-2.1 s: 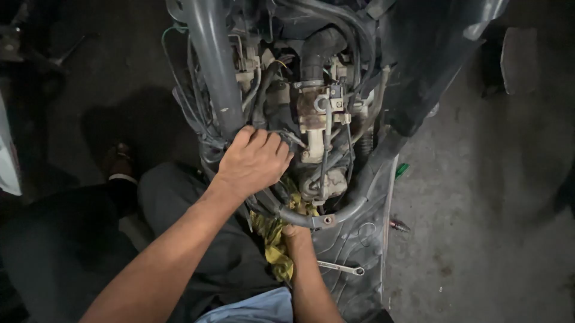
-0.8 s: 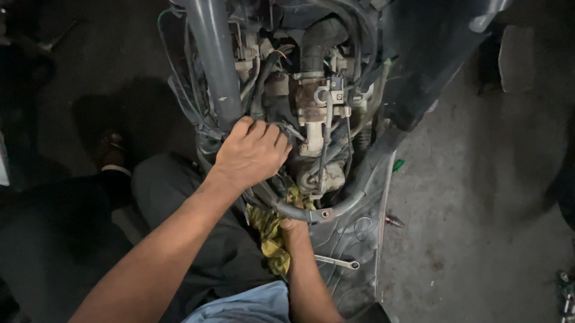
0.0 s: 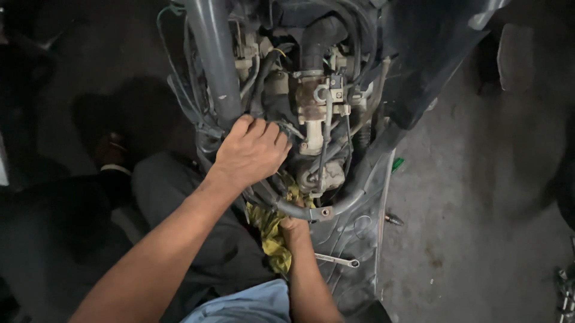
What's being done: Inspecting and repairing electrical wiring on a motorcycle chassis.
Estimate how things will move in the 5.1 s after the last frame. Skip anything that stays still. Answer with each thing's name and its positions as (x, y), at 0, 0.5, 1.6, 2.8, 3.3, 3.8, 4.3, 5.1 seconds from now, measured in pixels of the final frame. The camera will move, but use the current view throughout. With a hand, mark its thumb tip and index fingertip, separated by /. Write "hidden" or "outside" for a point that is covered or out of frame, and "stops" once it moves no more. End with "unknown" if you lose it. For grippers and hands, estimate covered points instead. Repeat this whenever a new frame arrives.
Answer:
left hand: (286, 143)/(273, 143) (283, 146)/(272, 147) (281, 146)/(269, 146) (278, 145)/(267, 144) (279, 144)/(268, 144) (278, 139)/(269, 140) (275, 138)/(269, 139) (273, 142)/(268, 143)
right hand: (283, 206)/(289, 193) (286, 208)/(286, 181) (284, 201)/(279, 183) (283, 204)/(284, 187) (282, 206)/(284, 187) (282, 211)/(284, 191) (296, 190)/(289, 178) (291, 229)/(291, 211)

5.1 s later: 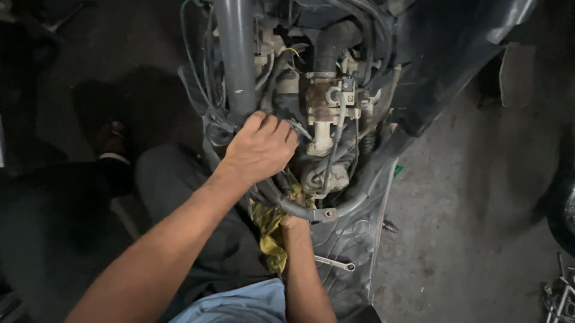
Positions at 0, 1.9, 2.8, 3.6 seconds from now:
yellow cleaning rag: (271, 230) (299, 187) (266, 224) (272, 218)
left hand: (287, 142)/(282, 142) (314, 150)/(302, 144) (306, 142)/(295, 142) (304, 133)/(295, 134)
right hand: (289, 230)/(291, 212) (307, 194)/(299, 175) (292, 190)/(281, 185) (305, 224)/(294, 217)

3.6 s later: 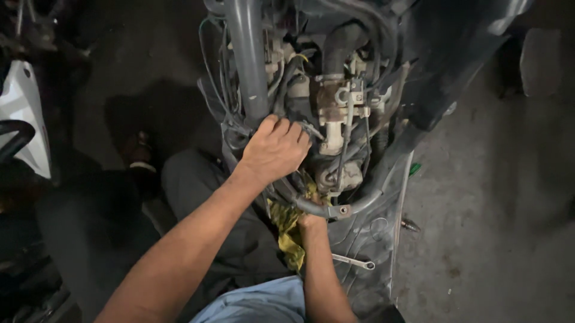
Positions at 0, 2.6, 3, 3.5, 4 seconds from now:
left hand: (302, 142)/(294, 144) (303, 160)/(295, 160) (307, 160)/(298, 157) (309, 154)/(300, 153) (303, 155)/(299, 152)

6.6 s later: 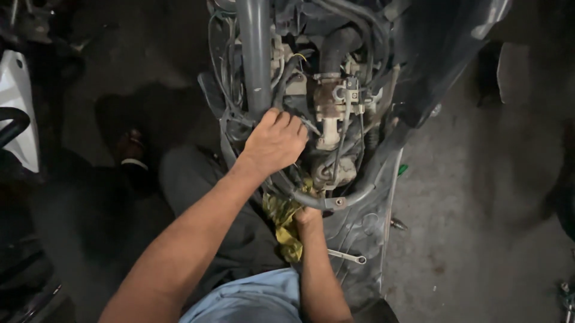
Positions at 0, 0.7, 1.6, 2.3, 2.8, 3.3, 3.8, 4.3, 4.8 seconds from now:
left hand: (299, 137)/(294, 137) (300, 135)/(298, 134) (305, 135)/(296, 134) (310, 133)/(300, 134) (311, 133)/(300, 131) stops
right hand: (315, 192)/(306, 184) (326, 201)/(318, 192) (310, 185)/(304, 176) (308, 187)/(305, 176) (306, 189)/(303, 178) (309, 209)/(307, 197) (306, 206)/(304, 193) (296, 183)/(296, 171) (294, 188)/(293, 176)

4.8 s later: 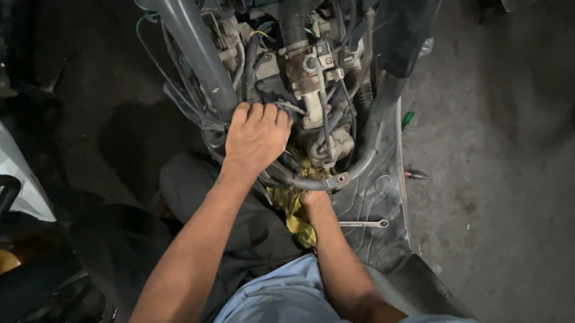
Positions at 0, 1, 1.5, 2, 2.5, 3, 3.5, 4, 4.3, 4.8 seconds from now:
yellow cleaning rag: (295, 208) (291, 203) (328, 215) (338, 232) stops
left hand: (289, 118)/(276, 120) (286, 117)/(275, 116) (277, 117)/(270, 111) (261, 71)/(252, 66) (262, 60)/(252, 59) (260, 55)/(245, 56) (251, 57)/(235, 59) (247, 58)/(235, 55) (248, 56)/(234, 54) (245, 64)/(235, 57)
right hand: (302, 172)/(299, 161) (304, 157)/(301, 150) (348, 228)/(339, 224) (309, 178)/(303, 172) (289, 157)/(284, 146) (288, 160)/(281, 147) (281, 169)/(279, 151) (287, 165)/(281, 151) (282, 177)/(284, 152) (287, 174)/(288, 153)

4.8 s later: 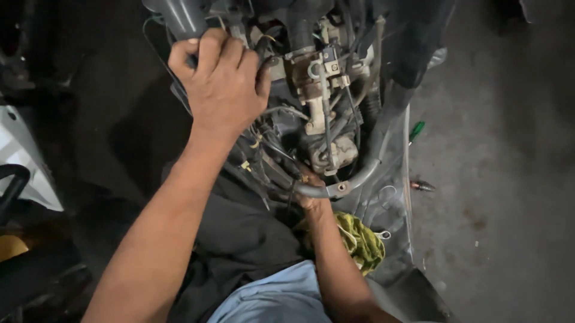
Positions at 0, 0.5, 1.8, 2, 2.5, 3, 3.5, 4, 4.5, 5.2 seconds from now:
left hand: (254, 70)/(244, 63) (251, 73)/(244, 61) (264, 75)/(258, 70) (265, 124)/(258, 113) (272, 243)/(271, 223) (253, 219)/(255, 224) (235, 224)/(236, 225) (246, 229)/(243, 225) (271, 250)/(268, 252) (295, 230)/(291, 216)
right hand: (293, 181)/(294, 160) (295, 176)/(292, 161) (315, 195)/(312, 192) (317, 224)/(310, 216) (327, 238)/(326, 221) (313, 234)/(311, 217) (294, 174)/(294, 171) (286, 183)/(291, 170) (299, 212)/(303, 205) (318, 253)/(319, 243)

